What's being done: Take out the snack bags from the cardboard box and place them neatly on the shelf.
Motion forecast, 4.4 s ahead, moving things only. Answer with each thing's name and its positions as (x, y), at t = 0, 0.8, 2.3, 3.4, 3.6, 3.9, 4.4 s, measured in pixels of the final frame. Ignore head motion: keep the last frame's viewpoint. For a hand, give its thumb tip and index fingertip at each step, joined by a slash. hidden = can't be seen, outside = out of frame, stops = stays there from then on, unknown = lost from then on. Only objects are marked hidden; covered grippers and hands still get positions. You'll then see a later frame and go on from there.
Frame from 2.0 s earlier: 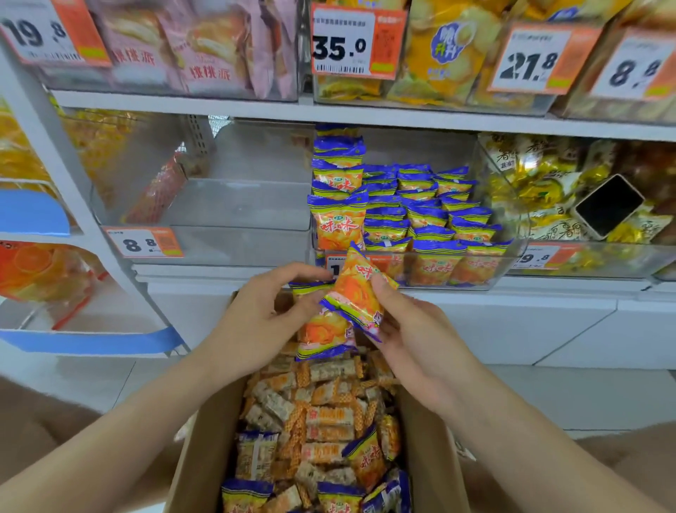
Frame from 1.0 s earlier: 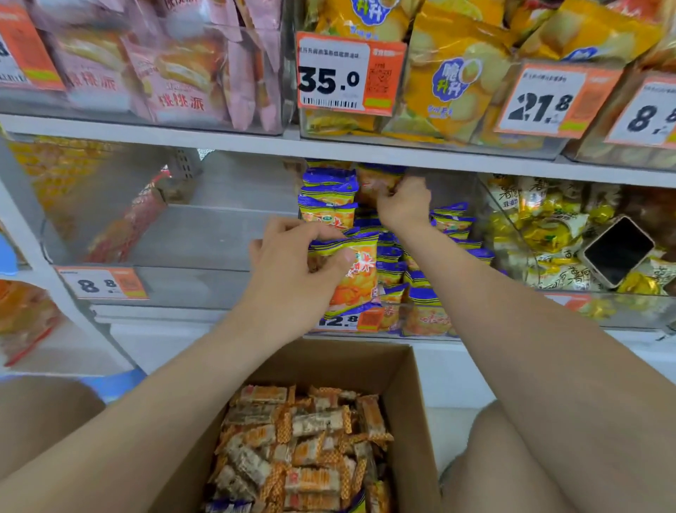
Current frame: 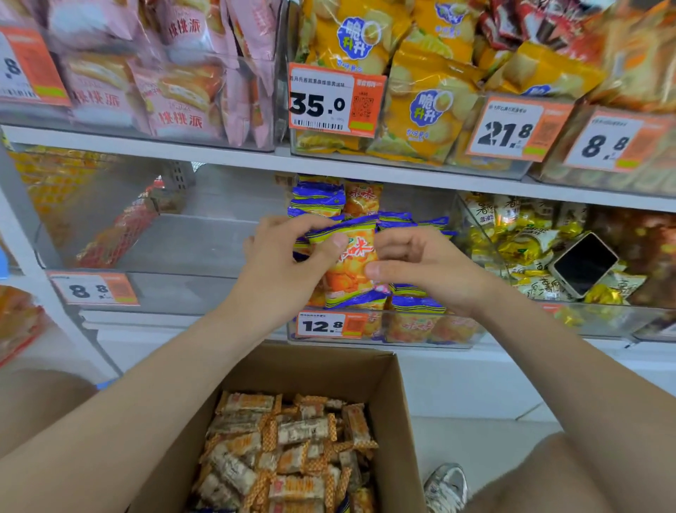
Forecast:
yellow snack bag with blue ends: (350, 260) (361, 205) stops
yellow snack bag with blue ends: hidden hidden outside (366, 405) (373, 378) (377, 338) (388, 233)
yellow snack bag with blue ends: hidden hidden outside (314, 381) (313, 354) (305, 333) (320, 276)
left hand: (350, 231)/(344, 218) (336, 277)/(308, 228) outside/(227, 509) (306, 356)/(321, 355) (327, 381)/(312, 304) (333, 360)/(319, 283) (341, 308)/(331, 240)
right hand: (364, 274)/(365, 254) (374, 215)/(371, 221) outside (374, 345)/(387, 344) (370, 336)/(394, 326) (375, 321)/(400, 287) (396, 235)/(411, 219)

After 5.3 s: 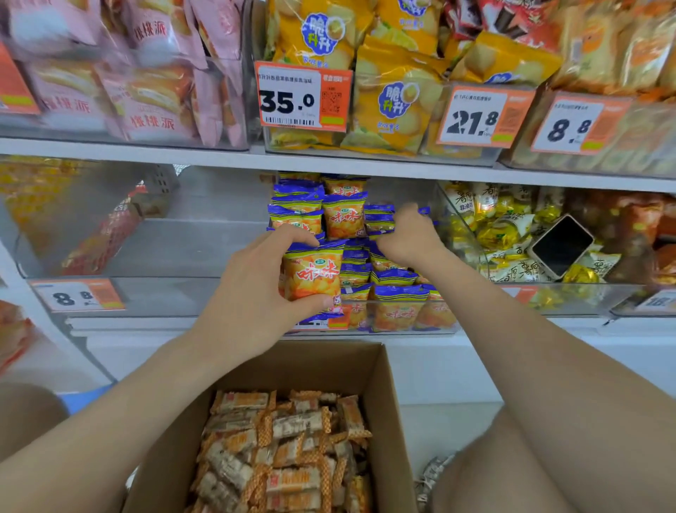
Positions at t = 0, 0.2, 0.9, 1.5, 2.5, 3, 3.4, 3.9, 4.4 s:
yellow snack bag with blue ends: (314, 275) (314, 267) (354, 226) stops
yellow snack bag with blue ends: outside outside outside outside outside outside outside (310, 403) (298, 403)
yellow snack bag with blue ends: outside outside outside outside outside outside outside (281, 436) (271, 376)
left hand: (337, 300)/(320, 245) (343, 293)/(318, 234) (320, 286)/(320, 237) (316, 289)/(317, 240) outside unknown
right hand: (382, 239)/(396, 228) (346, 250)/(345, 263) (359, 232)/(374, 224) (356, 235)/(371, 241) outside outside (317, 480)/(300, 472) (319, 393)/(319, 376) (291, 411)/(315, 383)

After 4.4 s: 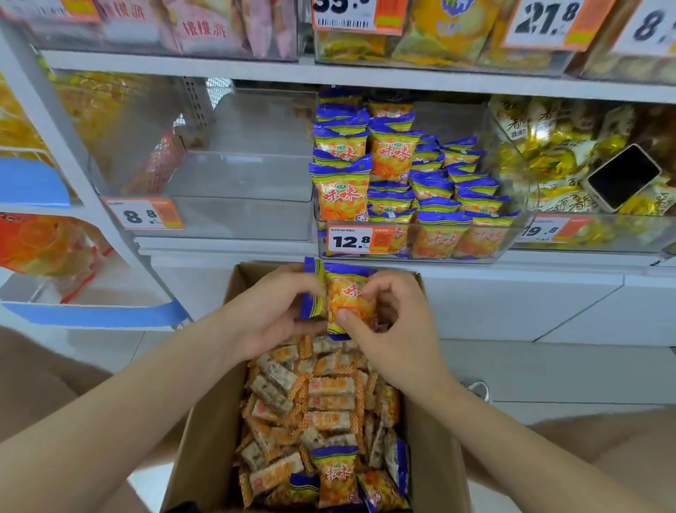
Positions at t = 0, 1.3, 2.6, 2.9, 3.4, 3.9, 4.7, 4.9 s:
yellow snack bag with blue ends: (351, 300) (395, 165) hidden hidden hidden hidden hidden hidden
yellow snack bag with blue ends: (317, 291) (351, 188) (398, 174) stops
yellow snack bag with blue ends: (337, 476) (337, 476) (337, 476) (337, 476) (337, 476) (333, 477) (339, 430) (352, 375)
yellow snack bag with blue ends: (293, 492) (293, 492) (293, 492) (293, 492) (293, 492) (293, 492) (308, 423) (322, 365)
left hand: (326, 296)/(339, 279) (345, 182)/(337, 151) (342, 201)/(345, 165) (335, 202)/(341, 165) (335, 376)/(331, 371) (300, 480)/(301, 461) (321, 399)/(315, 402) (323, 329)/(324, 339)
right hand: (340, 313)/(362, 290) (399, 161)/(419, 139) (407, 183)/(430, 148) (406, 192)/(401, 160) (364, 387)/(370, 394) (342, 448)/(345, 439) (333, 421)/(342, 410) (340, 358)/(351, 344)

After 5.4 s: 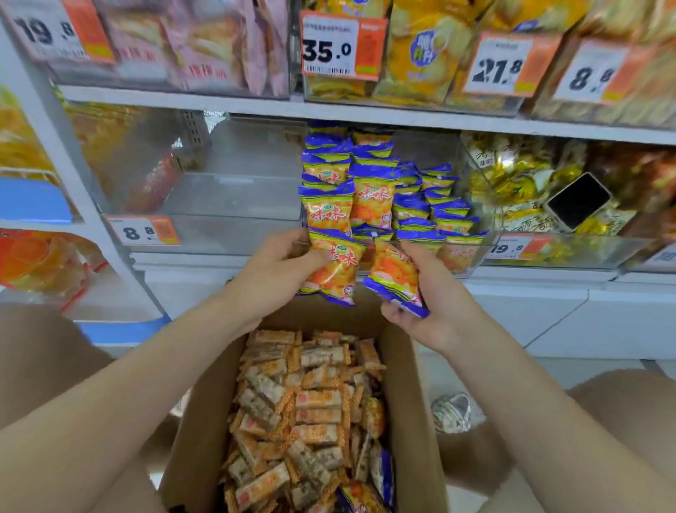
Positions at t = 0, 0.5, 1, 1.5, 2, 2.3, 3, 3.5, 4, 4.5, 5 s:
yellow snack bag with blue ends: (395, 276) (380, 195) (379, 217) (380, 218) (382, 211) stops
yellow snack bag with blue ends: (334, 267) (324, 205) (313, 202) (320, 192) (433, 185) (442, 168) (403, 152) stops
yellow snack bag with blue ends: (374, 417) (374, 417) (374, 417) (374, 417) (374, 417) (374, 417) (374, 417) (374, 417) (375, 408) (377, 399) (380, 354)
yellow snack bag with blue ends: (381, 473) (381, 473) (381, 473) (381, 473) (381, 473) (381, 473) (381, 473) (381, 473) (381, 473) (381, 473) (390, 486)
left hand: (331, 249)/(338, 238) (313, 202)/(312, 191) (301, 192)/(301, 186) (307, 183)/(311, 175) (361, 204)/(366, 182) (394, 214)/(392, 183) (385, 211)/(380, 179) (387, 283)/(383, 285) (348, 448)/(342, 438) (362, 473)/(358, 455) (389, 479)/(388, 466)
right hand: (393, 244)/(389, 257) (376, 204)/(395, 173) (373, 225)/(376, 197) (370, 231)/(374, 200) (431, 186)/(445, 183) (441, 169)/(448, 184) (412, 168)/(419, 161) (404, 250)/(405, 256) (398, 419)/(390, 414) (389, 403)/(388, 409) (404, 346)/(407, 348)

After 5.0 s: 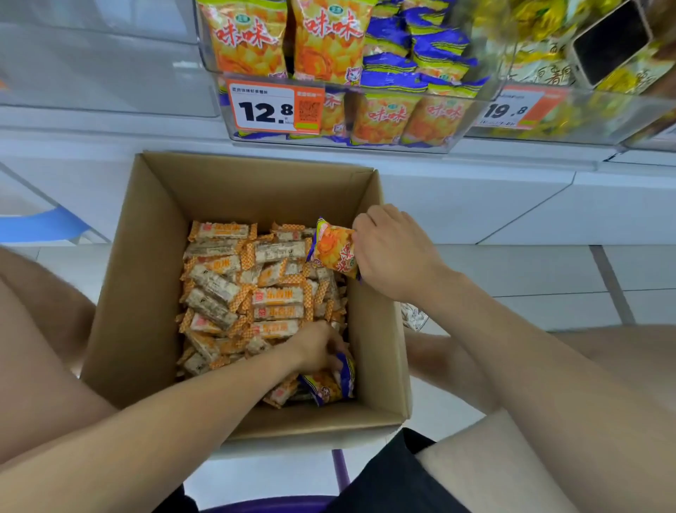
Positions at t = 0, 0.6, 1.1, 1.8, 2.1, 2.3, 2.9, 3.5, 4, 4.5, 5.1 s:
yellow snack bag with blue ends: (336, 249) (345, 187) (364, 97) outside outside outside outside hidden hidden hidden hidden
yellow snack bag with blue ends: (344, 371) (319, 235) (290, 149) (380, 54) (389, 61) (387, 43) (397, 4) outside outside stops
left hand: (343, 366)/(343, 354) (306, 195)/(315, 192) (319, 149)/(306, 110) (361, 40)/(388, 2) (361, 70)/(394, 28) (368, 56)/(388, 6) (340, 55)/outside (331, 46)/outside (333, 41)/outside (316, 140)/(323, 138) (290, 383)/(323, 375)
right hand: (364, 239)/(368, 241) (368, 189)/(374, 197) (375, 101)/(380, 88) outside outside outside (417, 1)/(394, 4) outside outside (351, 146)/(347, 160) (348, 280)/(337, 276)

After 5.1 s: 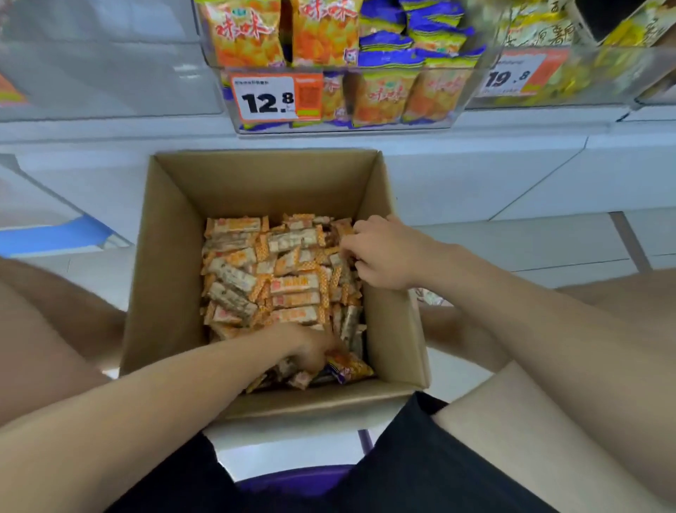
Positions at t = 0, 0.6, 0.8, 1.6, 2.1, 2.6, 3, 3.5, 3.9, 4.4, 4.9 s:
yellow snack bag with blue ends: (348, 366) (354, 321) (335, 273) (338, 24) outside outside outside outside outside stops
left hand: (311, 364)/(343, 356) (352, 303)/(346, 309) (323, 248)/(327, 257) (336, 79)/(327, 39) (321, 14)/outside (331, 13)/outside outside outside outside (312, 10)/outside (370, 61)/outside
right hand: (359, 260)/(348, 257) (362, 250)/(343, 252) (378, 283)/(339, 241) (369, 39)/(361, 30) outside outside outside outside outside outside (389, 43)/(402, 2)

